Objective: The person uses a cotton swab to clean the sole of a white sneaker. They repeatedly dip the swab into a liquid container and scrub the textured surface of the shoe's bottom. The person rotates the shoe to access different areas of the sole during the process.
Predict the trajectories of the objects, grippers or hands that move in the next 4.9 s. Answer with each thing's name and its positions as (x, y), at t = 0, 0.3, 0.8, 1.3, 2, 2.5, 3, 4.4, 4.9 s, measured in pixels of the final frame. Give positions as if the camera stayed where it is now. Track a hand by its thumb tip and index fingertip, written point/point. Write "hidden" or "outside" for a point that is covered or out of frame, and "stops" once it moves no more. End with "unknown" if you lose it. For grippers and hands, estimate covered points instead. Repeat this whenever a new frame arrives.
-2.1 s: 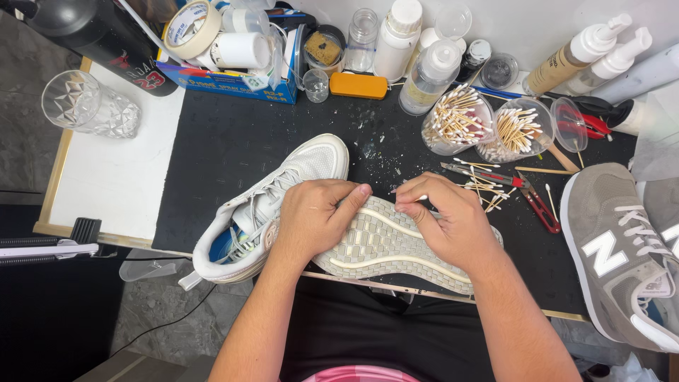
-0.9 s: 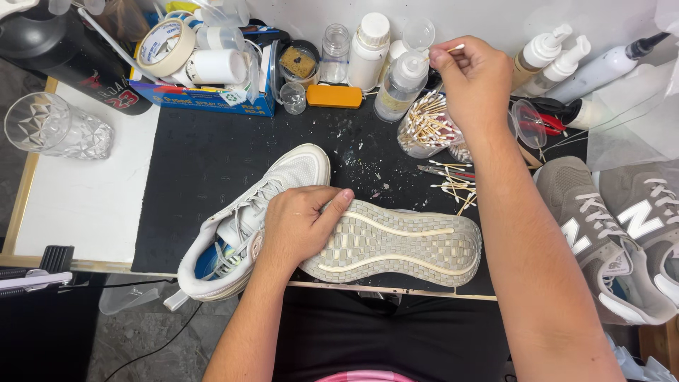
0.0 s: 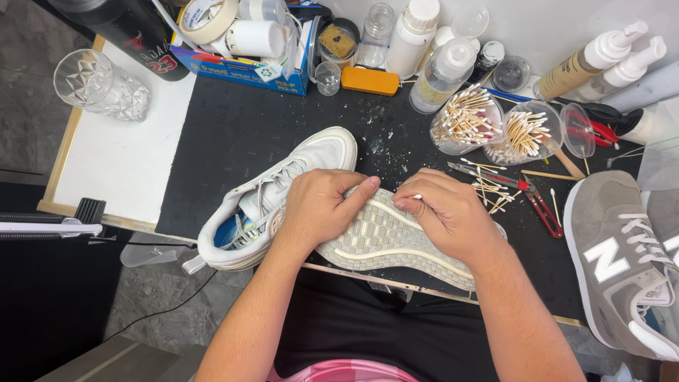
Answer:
wooden cotton swab: (411, 197) (413, 197) (412, 194) (412, 196) (413, 197) (413, 196) (414, 197) (413, 188) (497, 37)
right hand: (401, 204)/(401, 200) (399, 202)/(401, 199) (400, 202)/(403, 199) (400, 202)/(402, 201) (400, 202)/(403, 198) (401, 203)/(403, 201) (401, 202)/(403, 202) (402, 197)/(403, 197) (487, 37)/(487, 36)

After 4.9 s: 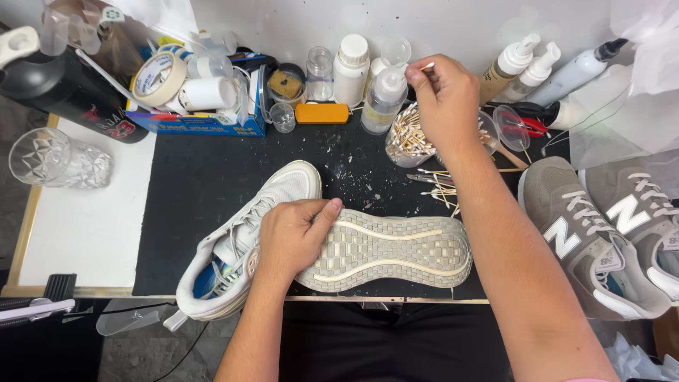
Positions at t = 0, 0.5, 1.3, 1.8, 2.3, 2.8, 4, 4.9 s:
wooden cotton swab: (421, 69) (416, 96) (364, 214) (367, 209) (369, 208) (369, 214) (369, 209) (368, 208)
right hand: (413, 70)/(413, 70) (405, 99)/(400, 96) (359, 220)/(354, 212) (359, 218)/(351, 209) (361, 218)/(356, 211) (360, 219)/(353, 213) (360, 217)/(355, 210) (358, 216)/(350, 206)

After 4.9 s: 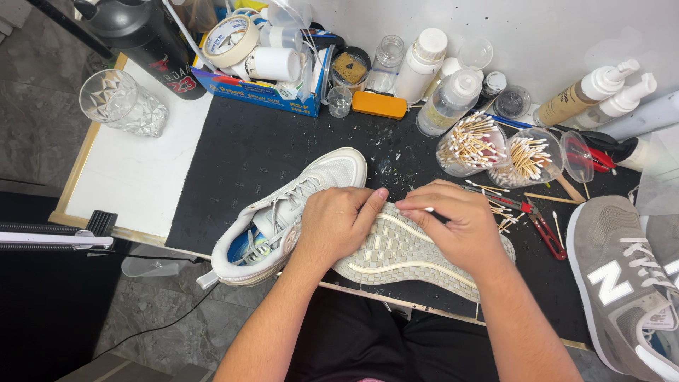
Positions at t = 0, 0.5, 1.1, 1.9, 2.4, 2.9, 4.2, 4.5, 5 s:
wooden cotton swab: (420, 209) (430, 204) (504, 87) (414, 205) (412, 200) (412, 201) (414, 203) (418, 202) (427, 211)
right hand: (408, 215)/(402, 203) (420, 203)/(416, 196) (491, 87)/(490, 76) (404, 212)/(399, 203) (403, 211)/(399, 201) (402, 211)/(399, 203) (407, 212)/(403, 204) (409, 210)/(405, 202) (421, 218)/(420, 212)

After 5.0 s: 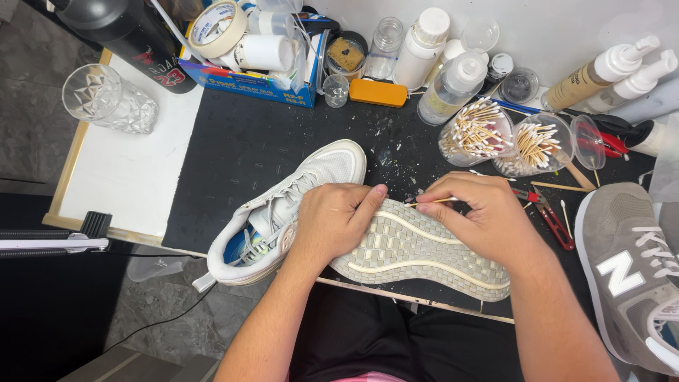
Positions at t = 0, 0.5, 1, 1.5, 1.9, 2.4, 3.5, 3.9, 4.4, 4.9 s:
white sneaker with gray textured sole: (416, 248) (416, 250) (417, 250) (417, 246) (419, 244) (420, 244) (418, 249) (419, 250) (438, 253) (435, 270)
wooden cotton swab: (431, 202) (425, 204) (423, 206) (417, 203) (416, 213) (417, 210) (417, 204) (415, 201) (467, 160) (549, 149)
left hand: (384, 188)/(375, 210) (386, 189)/(378, 209) (387, 190)/(374, 214) (384, 187)/(371, 214) (385, 186)/(370, 211) (381, 184)/(368, 212) (380, 188)/(372, 212) (380, 189)/(381, 203) (402, 293)/(380, 192) (389, 304)/(379, 225)
right hand: (425, 209)/(423, 202) (423, 214)/(418, 203) (420, 217)/(419, 205) (414, 212)/(415, 201) (413, 220)/(415, 210) (409, 218)/(411, 210) (407, 212)/(409, 203) (404, 209)/(406, 203) (470, 166)/(468, 168) (532, 145)/(537, 143)

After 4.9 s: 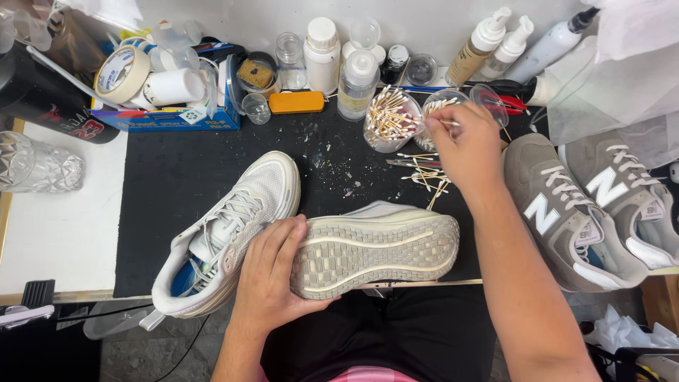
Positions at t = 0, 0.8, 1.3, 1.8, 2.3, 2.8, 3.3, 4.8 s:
white sneaker with gray textured sole: (371, 253) (338, 214) (337, 202) (336, 218) (369, 249) (371, 242) (371, 242) (380, 238)
wooden cotton swab: hidden hidden (438, 199) (446, 200) (492, 172) (422, 134) (430, 141) (418, 115)
left hand: (336, 295)/(302, 222) (327, 280)/(260, 198) (318, 234)/(268, 171) (311, 225)/(288, 205) (338, 251)/(322, 221) (346, 159)/(335, 129) (374, 65)/(370, 42) (345, 305)/(309, 203)
right hand: (431, 122)/(435, 119) (437, 211)/(433, 198) (437, 208)/(438, 201) (446, 206)/(441, 195) (503, 165)/(503, 164) (412, 133)/(415, 138) (421, 140)/(423, 131) (420, 117)/(416, 103)

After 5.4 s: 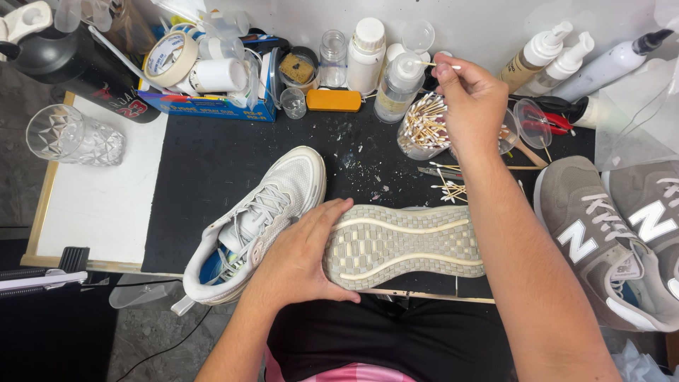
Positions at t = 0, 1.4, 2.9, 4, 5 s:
white sneaker with gray textured sole: (405, 246) (405, 237) (411, 232) (406, 235) (405, 234)
wooden cotton swab: (437, 65) (418, 187) (450, 67) (407, 183) (402, 182)
left hand: (358, 304)/(348, 200) (382, 227)/(367, 189) (378, 222)/(370, 178) stops
right hand: (440, 63)/(436, 55) (412, 194)/(411, 185) (445, 67)/(442, 55) (394, 196)/(395, 189) (390, 195)/(393, 188)

